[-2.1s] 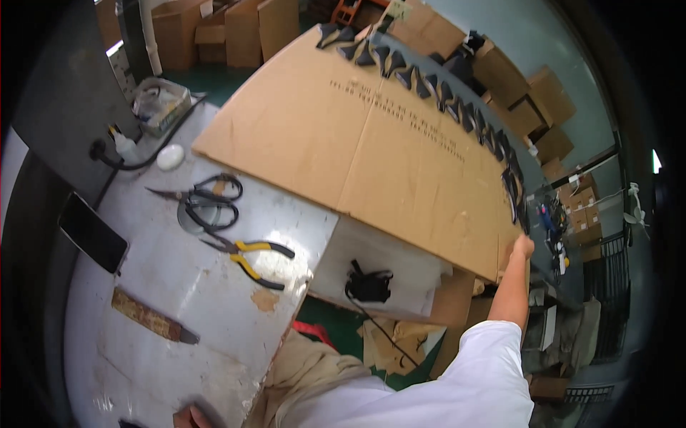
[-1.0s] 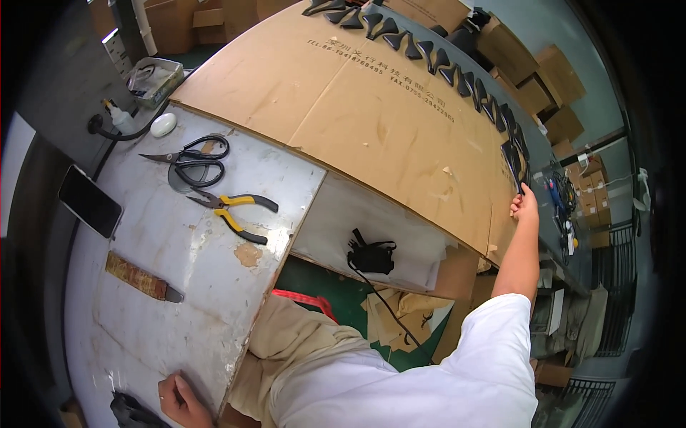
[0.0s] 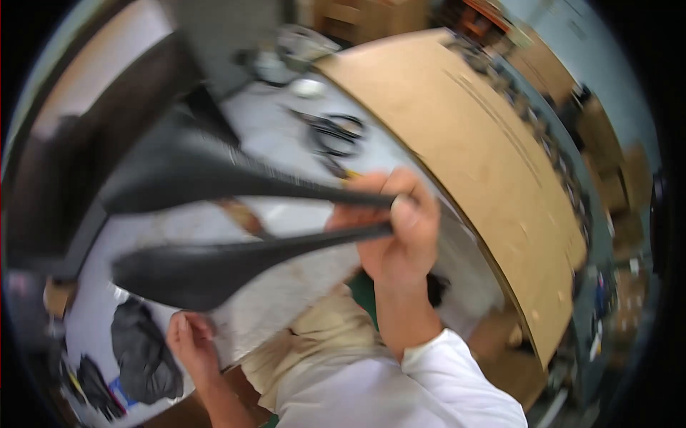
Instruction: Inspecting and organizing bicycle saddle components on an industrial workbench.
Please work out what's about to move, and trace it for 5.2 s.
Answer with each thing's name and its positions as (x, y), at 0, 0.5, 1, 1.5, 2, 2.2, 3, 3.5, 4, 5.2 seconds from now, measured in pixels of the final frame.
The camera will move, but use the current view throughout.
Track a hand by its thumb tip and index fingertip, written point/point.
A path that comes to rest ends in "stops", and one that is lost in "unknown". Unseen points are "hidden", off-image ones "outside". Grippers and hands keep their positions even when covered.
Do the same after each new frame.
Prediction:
black split saddle shell: (220, 219) (241, 341) (203, 364) (243, 319) (233, 326) stops
black leather saddle cover: hidden (125, 359) (125, 359) (125, 359) (125, 359) (125, 359) (125, 359) (123, 361) (127, 361) (287, 390)
left hand: (177, 322)/(189, 314) (188, 361)/(193, 358) (181, 355)/(190, 358) (169, 343)/(158, 347) (151, 346)/(144, 349) (149, 346)/(142, 350) (153, 348)/(141, 347) (148, 350)/(141, 349) (110, 373)/(113, 372) (299, 413)/(295, 397)
right hand: (420, 208)/(392, 209) (269, 318)/(275, 315) (282, 321)/(267, 306) (256, 307)/(248, 294) (225, 355)/(214, 343) (197, 367)/(187, 352) (155, 335)/(160, 332) (149, 338)/(154, 335) (164, 329)/(171, 324) (304, 404)/(309, 387)

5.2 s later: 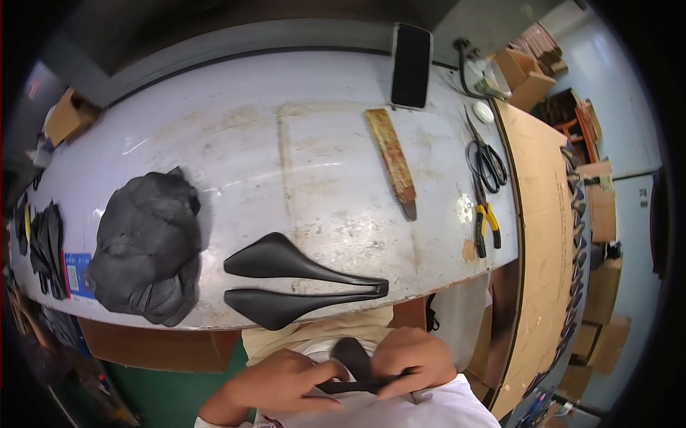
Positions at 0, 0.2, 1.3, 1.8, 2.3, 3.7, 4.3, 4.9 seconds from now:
black split saddle shell: (292, 284) (292, 284) (288, 306) (283, 314) (297, 286) hidden (342, 369) (389, 342)
black leather saddle cover: (359, 377) (365, 349) (300, 279) (298, 283) (300, 274) hidden outside (423, 381)
left hand: (338, 400)/(341, 381) (288, 363)/(289, 320) (260, 328)/(231, 262) (257, 335)/(231, 274) (274, 312)/(211, 274) (176, 405)/(155, 362) (201, 343)/(211, 330) (301, 355)/(309, 349)
right hand: (372, 395)/(384, 378) (451, 392)/(451, 374) (385, 297)/(390, 299) (382, 294)/(391, 298) (389, 286)/(393, 279) outside (447, 331)/(428, 331) (348, 314)/(339, 298)

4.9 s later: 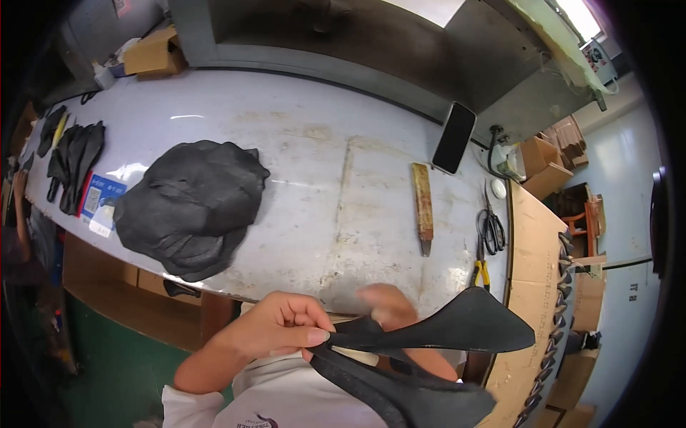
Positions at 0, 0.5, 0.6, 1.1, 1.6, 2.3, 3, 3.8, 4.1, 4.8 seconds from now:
black split saddle shell: (386, 351) (400, 364) (446, 371) (443, 351) (429, 375) (426, 367) (432, 347) (430, 336) (426, 333) (396, 327)
black leather saddle cover: (434, 353) (457, 350) (461, 349) (465, 331) (455, 361) (447, 355) (445, 338) (431, 327) (431, 321) (389, 318)
left hand: (323, 334)/(329, 332) (333, 336)/(342, 334) (340, 343)/(349, 340) (348, 344)/(357, 340) (348, 362)/(360, 352) (349, 361)/(362, 352) (354, 362)/(363, 349) (330, 368)/(350, 346) (333, 370)/(355, 347) (343, 324)/(322, 261)
right hand: (361, 317)/(364, 296) (385, 359)/(384, 352) (391, 354)/(394, 340) (360, 360)/(368, 344) (369, 362)/(380, 355) (368, 362)/(379, 356) (366, 364)/(377, 354) (372, 348)/(386, 343) (390, 342)/(397, 336) (366, 356)/(349, 342)

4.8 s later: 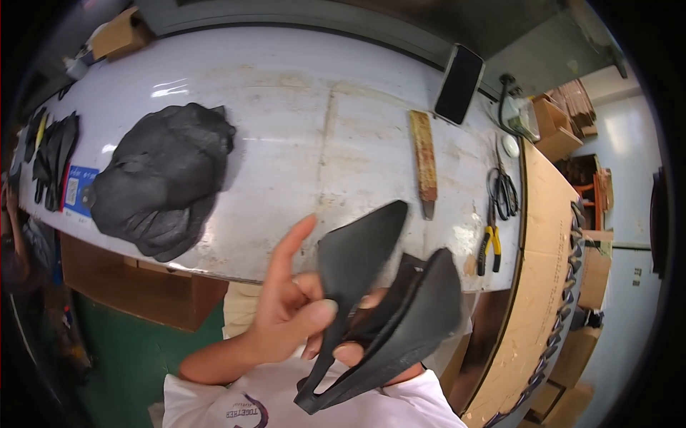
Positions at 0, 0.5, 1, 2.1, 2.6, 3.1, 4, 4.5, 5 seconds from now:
black split saddle shell: (386, 310) (380, 310) (377, 313) (369, 370) (368, 370) (359, 368) (370, 356) (370, 306) (336, 295)
black leather saddle cover: (377, 300) (368, 301) (363, 301) (357, 353) (357, 358) (357, 358) (371, 349) (365, 292) (328, 290)
left hand: (321, 306)/(297, 229) (330, 288)/(317, 230) (326, 307)/(313, 236) (316, 347)/(337, 289) (324, 362)/(337, 284) (348, 358)/(378, 313) (345, 358)/(367, 315) (336, 311)/(325, 224) (339, 370)/(281, 308)
right hand: (346, 349)/(328, 328) (361, 315)/(363, 288) (397, 338)/(382, 321) (370, 353)/(394, 337) (366, 352)/(396, 341) (356, 360)/(369, 351) (354, 366)/(405, 308) (415, 298)/(394, 279) (381, 306)/(368, 267)

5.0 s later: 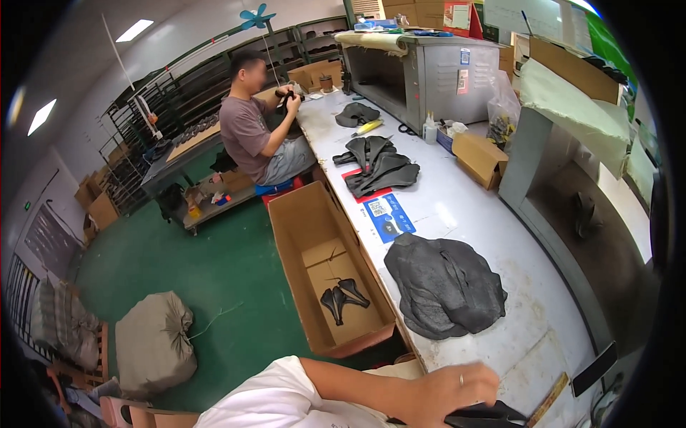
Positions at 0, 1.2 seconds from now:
black split saddle shell: (482, 419) outside
black leather saddle cover: (482, 415) outside
left hand: outside/(500, 397) outside/(480, 420)

